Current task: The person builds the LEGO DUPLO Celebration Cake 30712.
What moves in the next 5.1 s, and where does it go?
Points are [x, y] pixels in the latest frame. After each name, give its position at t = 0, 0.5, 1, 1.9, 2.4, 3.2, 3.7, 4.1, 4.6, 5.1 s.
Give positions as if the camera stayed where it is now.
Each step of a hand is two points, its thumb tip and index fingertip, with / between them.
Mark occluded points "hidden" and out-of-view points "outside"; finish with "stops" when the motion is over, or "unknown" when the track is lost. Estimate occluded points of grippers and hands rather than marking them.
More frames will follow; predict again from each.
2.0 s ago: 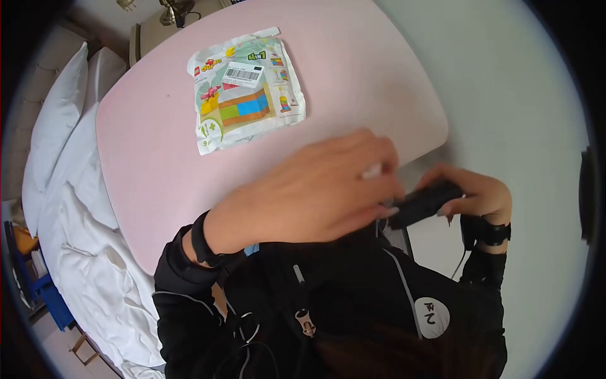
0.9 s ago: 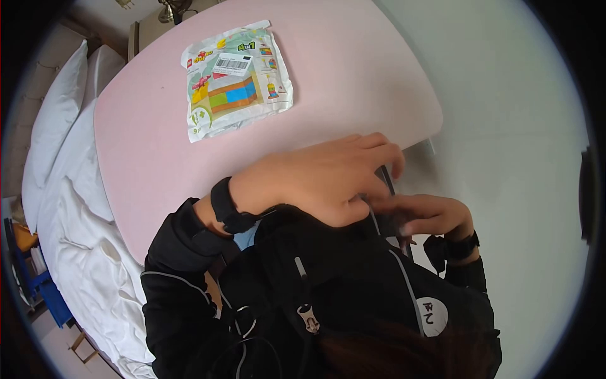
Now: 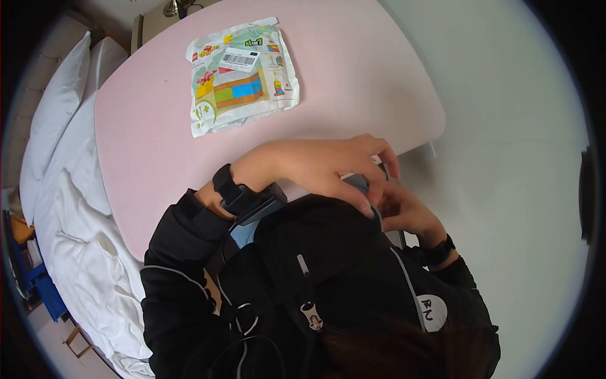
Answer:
DUPLO plastic bag: [242, 79] [242, 79] [232, 85] [211, 85] [168, 104] [153, 85] [131, 92] [79, 178] [115, 110] [118, 108]
left hand: [364, 210]/[363, 202] [348, 194]/[347, 174] [201, 126]/[220, 132] [154, 57]/[156, 76] [113, 97]/[115, 109] [84, 108]/[94, 93] [72, 134]/[82, 114] [70, 176]/[70, 150] [90, 159]/[97, 156] [122, 131]/[113, 126]
right hand: [372, 226]/[367, 205] [377, 202]/[362, 189] [238, 44]/[247, 35] [276, 67]/[272, 55] [280, 57]/[279, 52] [292, 50]/[289, 49] [289, 38]/[290, 40] [286, 41]/[286, 43] [288, 40]/[286, 42] [280, 46]/[277, 29]

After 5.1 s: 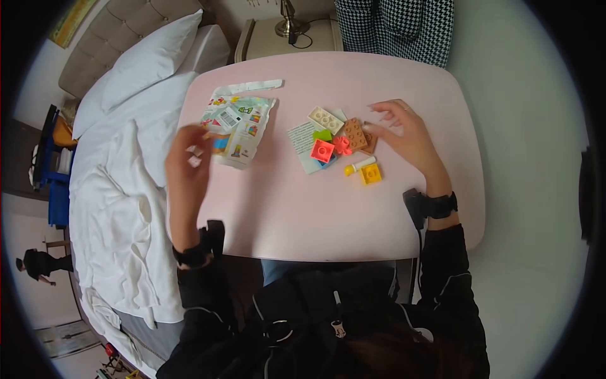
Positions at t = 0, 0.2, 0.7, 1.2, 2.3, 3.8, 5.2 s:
instruction sheet: [305, 145] [305, 145] [305, 145] [305, 145] [305, 145] [305, 145] [341, 90]
white curved brick: [326, 119] [326, 119] [319, 86] [297, 164] hidden [288, 134] [288, 134]
brown 2x4 plate: [355, 134] [355, 134] [369, 125] [390, 116] [346, 183] stops
brown 2x4 plate: [369, 141] [369, 141] [369, 141] [369, 141] [370, 143] hidden [390, 111]
coral square brick: [322, 151] [322, 151] [322, 151] [322, 151] [322, 151] [293, 100] hidden
green square brick: [322, 136] [322, 136] [322, 136] [322, 136] [322, 136] [305, 95] hidden
blue square brick: [327, 162] [327, 162] [327, 162] [327, 162] [327, 162] [303, 110] hidden
coral flower piece: [342, 146] [342, 146] [342, 146] [342, 146] [342, 146] [363, 119] [381, 133]
left hand: [212, 137]/[206, 129] [302, 115]/[328, 95] [313, 99]/[318, 72] [301, 175]/[297, 153] [325, 151]/[330, 115] [311, 102]/[305, 86] [333, 86]/[310, 45]
right hand: [372, 125]/[374, 107] [360, 149]/[355, 120] [363, 137]/[364, 121] [395, 120]/[401, 114] [383, 145]/[365, 135] [348, 126]/[352, 102] [369, 72]/[390, 88]

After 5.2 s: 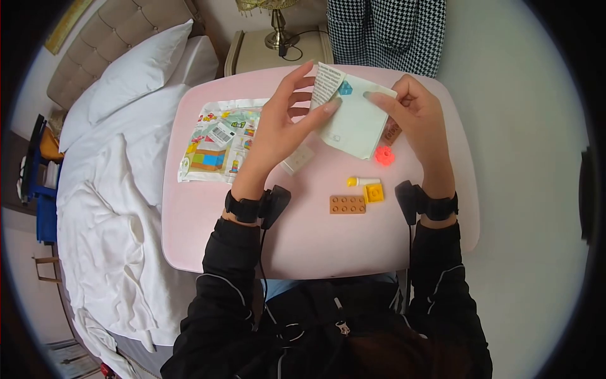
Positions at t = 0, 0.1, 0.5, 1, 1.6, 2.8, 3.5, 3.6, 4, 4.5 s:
instruction sheet: [350, 114] [354, 112] [345, 104] [327, 112] [357, 106] [364, 95] [330, 101] [329, 96] [336, 97] [352, 63]
left hand: [335, 106]/[310, 63] [327, 100]/[306, 60] [312, 87]/[300, 63] [304, 83]/[282, 59] [344, 105]/[352, 94] [303, 86]/[309, 67] [309, 91]/[299, 54] [309, 85]/[295, 51] [320, 96]/[301, 42] [261, 71]/[231, 35]
right hand: [371, 92]/[391, 107] [373, 93]/[391, 104] [372, 92]/[391, 101] [355, 101]/[369, 82] [361, 92]/[354, 93] [414, 72]/[398, 67] [369, 92]/[381, 58] [381, 90]/[401, 54] [362, 98]/[353, 90] [460, 75]/[439, 59]

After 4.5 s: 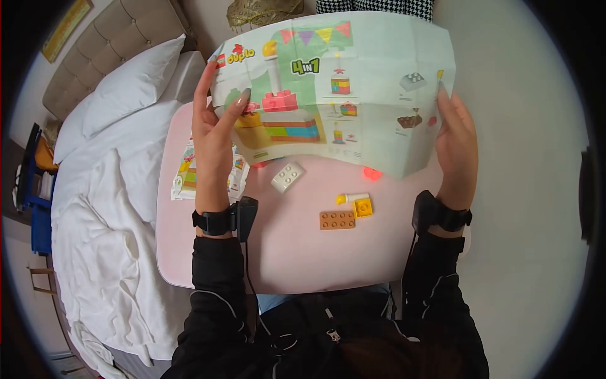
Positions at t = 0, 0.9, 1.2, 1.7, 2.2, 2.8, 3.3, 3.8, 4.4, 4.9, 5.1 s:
instruction sheet: [331, 90] [361, 123] [371, 120] [293, 127] [288, 135] [327, 99] [340, 97] [341, 97] [341, 104] stops
left hand: [248, 96]/[219, 59] [325, 117]/[341, 107] [323, 114]/[335, 102] [265, 111]/[275, 104] [296, 146]/[298, 129] [211, 97]/[231, 73] [240, 99]/[262, 86] [244, 94]/[263, 85] [252, 96]/[264, 91] [241, 88]/[263, 81] [239, 88]/[266, 79]
right hand: [443, 90]/[422, 75] [406, 95]/[374, 79] [425, 96]/[387, 76] [427, 83]/[383, 92] [324, 127]/[320, 114] [438, 84]/[429, 87] [455, 82]/[446, 83] [458, 86]/[449, 86] [424, 89]/[423, 81] [437, 87]/[429, 82] [438, 86]/[430, 83]

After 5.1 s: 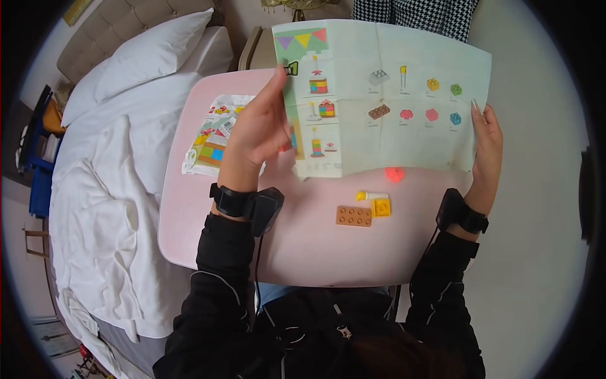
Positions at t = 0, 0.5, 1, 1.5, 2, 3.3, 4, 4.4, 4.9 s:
DUPLO plastic bag: [210, 135] [210, 135] [210, 135] [210, 135] [210, 135] [210, 135] [210, 135] [210, 135] [222, 140]
instruction sheet: [379, 99] [403, 130] [407, 116] [445, 101] [432, 138] [389, 269] [386, 224] [334, 222] [196, 176]
left hand: [281, 67]/[308, 63] [338, 90]/[361, 84] [323, 79]/[325, 57] [340, 120]/[337, 107] [333, 118]/[337, 107] [305, 236]/[293, 227] [274, 162]/[276, 164] [223, 219]/[229, 214] [90, 239]/[90, 230]
right hand: [475, 105]/[466, 100] [481, 101]/[473, 95] [509, 97]/[500, 91] unknown

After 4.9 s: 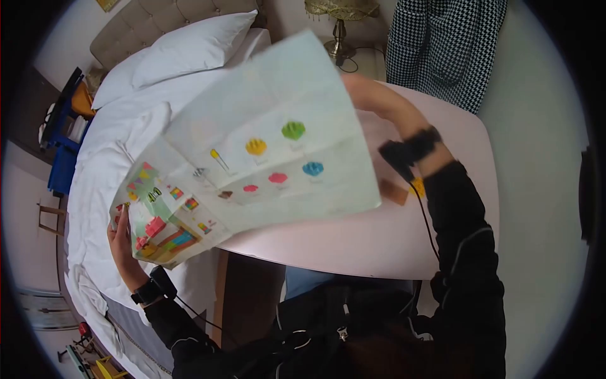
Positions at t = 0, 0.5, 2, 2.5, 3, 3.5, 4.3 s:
DUPLO plastic bag: [282, 127] [281, 132] [476, 198] [485, 189] stops
instruction sheet: [241, 161] [203, 250] [297, 180] [300, 194] [292, 199] [296, 183] [302, 191]
coral square brick: [334, 132] [334, 132] [334, 132] [334, 132] [352, 124] [389, 143] [389, 143]
green square brick: [341, 117] [341, 117] [341, 117] [341, 117] [359, 104] [375, 120] [375, 120]
blue square brick: [352, 130] [352, 130] [352, 130] [352, 130] [362, 129] [399, 148] [399, 148]
left hand: [120, 210]/[121, 201] [145, 205]/[150, 212] [245, 144]/[241, 117] [333, 276]/[343, 216] [319, 281]/[336, 224] [329, 259]/[336, 200] [320, 284]/[343, 219]
right hand: [318, 90]/[319, 96] [300, 120]/[308, 104] [498, 184]/[499, 180] [404, 127]/[396, 117] [348, 143]/[338, 125] [404, 154]/[397, 126] [415, 216]/[419, 179]

